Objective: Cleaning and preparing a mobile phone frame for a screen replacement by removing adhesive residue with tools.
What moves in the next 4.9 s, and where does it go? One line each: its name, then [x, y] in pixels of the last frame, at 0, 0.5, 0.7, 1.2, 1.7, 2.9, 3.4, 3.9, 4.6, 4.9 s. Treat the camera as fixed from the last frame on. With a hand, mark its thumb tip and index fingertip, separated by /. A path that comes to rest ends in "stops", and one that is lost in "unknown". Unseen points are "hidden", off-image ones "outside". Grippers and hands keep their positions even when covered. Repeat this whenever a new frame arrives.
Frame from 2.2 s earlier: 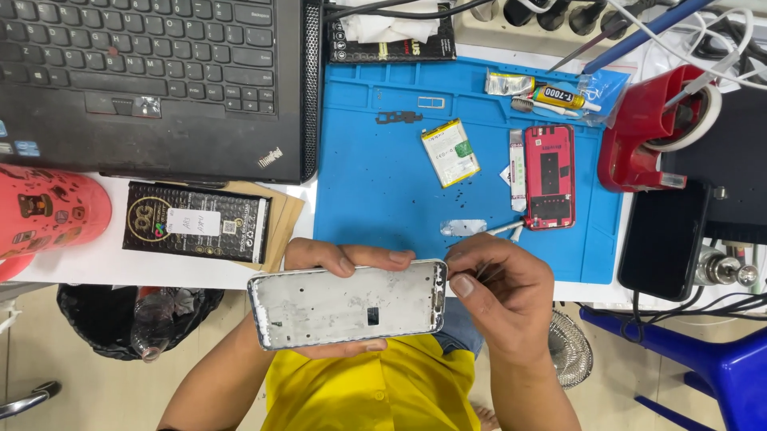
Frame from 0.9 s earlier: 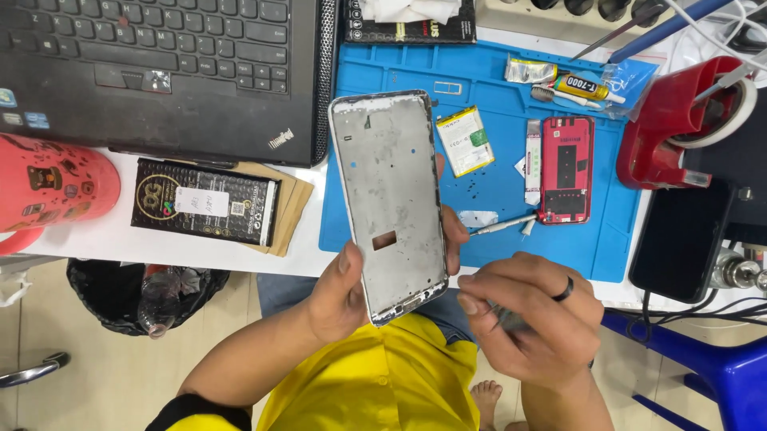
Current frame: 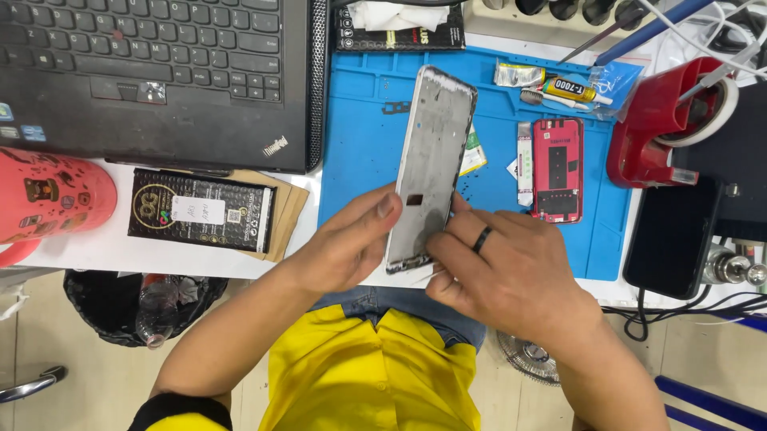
silver phone frame: [429, 170] [428, 52] [422, 64] [419, 80] [420, 83] [422, 92] [398, 113] [385, 135] [397, 134] [398, 135]
metal tweezers: [473, 234] [480, 163] [477, 170] [481, 179] [483, 180] hidden [500, 225] [508, 276] [481, 260] [489, 256]
left hand: [395, 198]/[451, 186] [384, 67]/[459, 67] [376, 74]/[459, 84] [371, 86]/[454, 89] [375, 90]/[457, 97] [376, 106]/[462, 108] [347, 162]/[461, 94] [331, 199]/[460, 113] [359, 203]/[463, 112] [361, 208]/[463, 115]
right hand: [440, 249]/[443, 251] [456, 156]/[453, 145] [440, 163]/[447, 152] [441, 177]/[449, 162] [445, 174]/[453, 166] [445, 189]/[448, 191] [468, 213]/[468, 198] [458, 229]/[466, 229] [452, 208]/[452, 219] [441, 220]/[453, 221]

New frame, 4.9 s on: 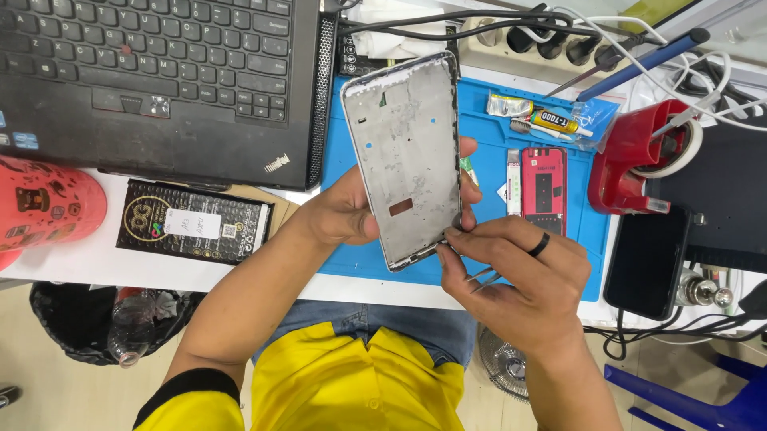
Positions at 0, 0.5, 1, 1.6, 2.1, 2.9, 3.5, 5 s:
silver phone frame: [406, 160] [408, 163] [408, 152] [415, 128] [421, 132] [400, 134] [412, 135] [414, 84]
metal tweezers: [487, 277] [488, 275] [487, 256] [468, 234] [436, 238] [494, 251] [459, 240] [416, 204]
blue pen-shaped rotary tool: [641, 66] [641, 66] [641, 66] [641, 66] [641, 66] [641, 66] [641, 66] [665, 56]
left hand: [371, 228]/[465, 144] [371, 229]/[466, 146] [375, 213]/[463, 133] [378, 171]/[456, 112] [384, 170]/[459, 120] [349, 179]/[455, 121] [369, 177]/[455, 120] [381, 85]/[445, 78]
right hand: [441, 240]/[454, 242] [446, 237]/[456, 243] [446, 227]/[457, 228] [452, 212]/[442, 213] [465, 205]/[456, 214] [467, 223]/[458, 222] [437, 211]/[441, 211] [677, 40]/[669, 43]

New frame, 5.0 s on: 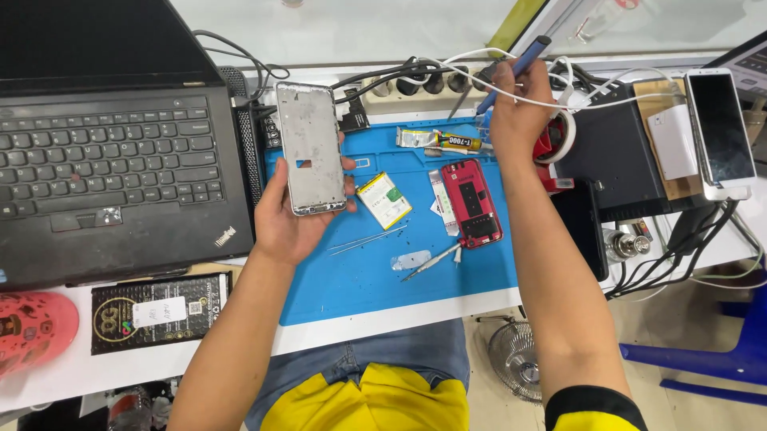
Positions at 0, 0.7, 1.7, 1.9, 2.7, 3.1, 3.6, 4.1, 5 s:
silver phone frame: [312, 148] [311, 150] [307, 152] [310, 154] [352, 179] [343, 174] [342, 189] [360, 203] [361, 204]
blue pen-shaped rotary tool: [512, 75] [517, 73] [414, 189] [403, 196] [419, 190] [406, 209] [438, 248] [386, 272] [380, 268]
left hand: [282, 157]/[339, 137] [281, 158]/[340, 141] [265, 158]/[333, 155] [270, 159]/[332, 153] [306, 186]/[359, 177] [246, 171]/[323, 129] [260, 164]/[332, 151] [290, 166]/[362, 170] [293, 168]/[362, 172]
right hand: [507, 65]/[505, 68] [498, 81]/[485, 89] [423, 188]/[397, 178] [409, 194]/[385, 185] [389, 191]/[392, 178] [385, 194]/[390, 194] [492, 235]/[422, 243] [365, 268]/[367, 250] [361, 265]/[361, 245]

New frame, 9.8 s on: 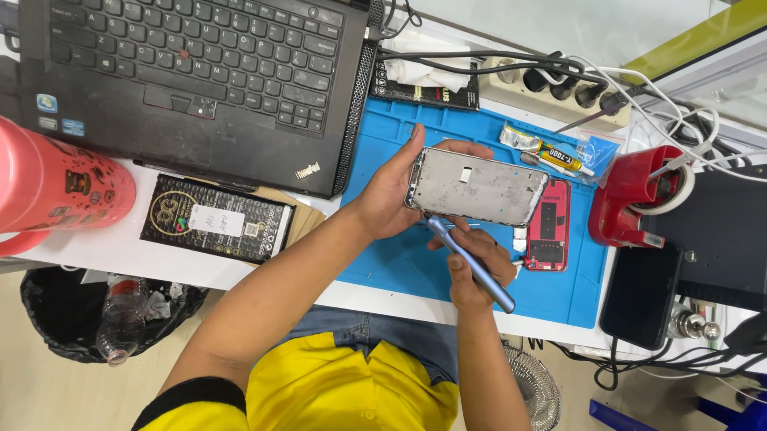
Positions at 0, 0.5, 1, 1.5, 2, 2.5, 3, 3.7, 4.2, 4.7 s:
silver phone frame: [477, 187] [477, 188] [477, 186] [477, 187] [473, 176] [470, 168] [471, 166] [470, 164] [472, 168] [477, 179]
blue pen-shaped rotary tool: [471, 265] [470, 266] [470, 267] [468, 267] [465, 261] [477, 267] [466, 271] stops
left hand: [412, 126]/[485, 151] [412, 127]/[487, 154] [410, 126]/[486, 150] [411, 125]/[485, 149] [407, 119]/[480, 138] [400, 117]/[474, 128] [403, 124]/[471, 126] [402, 125]/[471, 124] [404, 130]/[474, 131] [416, 141]/[483, 145]
right hand: [447, 254]/[446, 231] [446, 255]/[445, 235] [448, 255]/[446, 235] [444, 257]/[444, 238] [441, 248]/[442, 227] [464, 253]/[459, 235] [452, 249]/[451, 237] [441, 254]/[440, 242] [438, 252]/[438, 240] [445, 250]/[441, 239]

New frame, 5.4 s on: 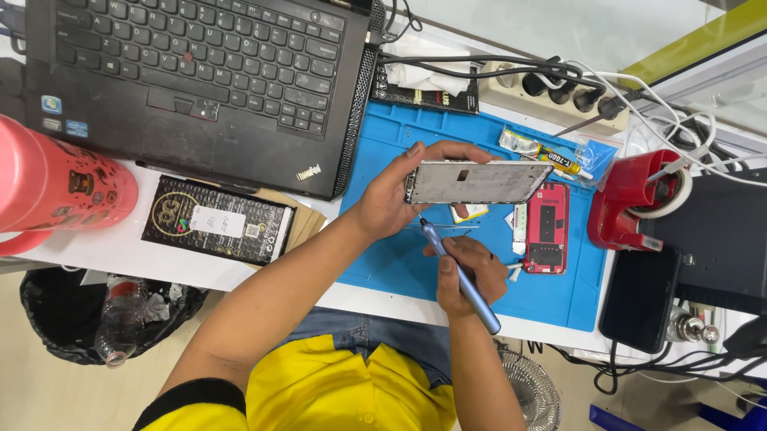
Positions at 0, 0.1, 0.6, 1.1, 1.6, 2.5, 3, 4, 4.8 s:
left hand: [416, 142]/[481, 150] [416, 143]/[483, 150] [409, 138]/[477, 144] stops

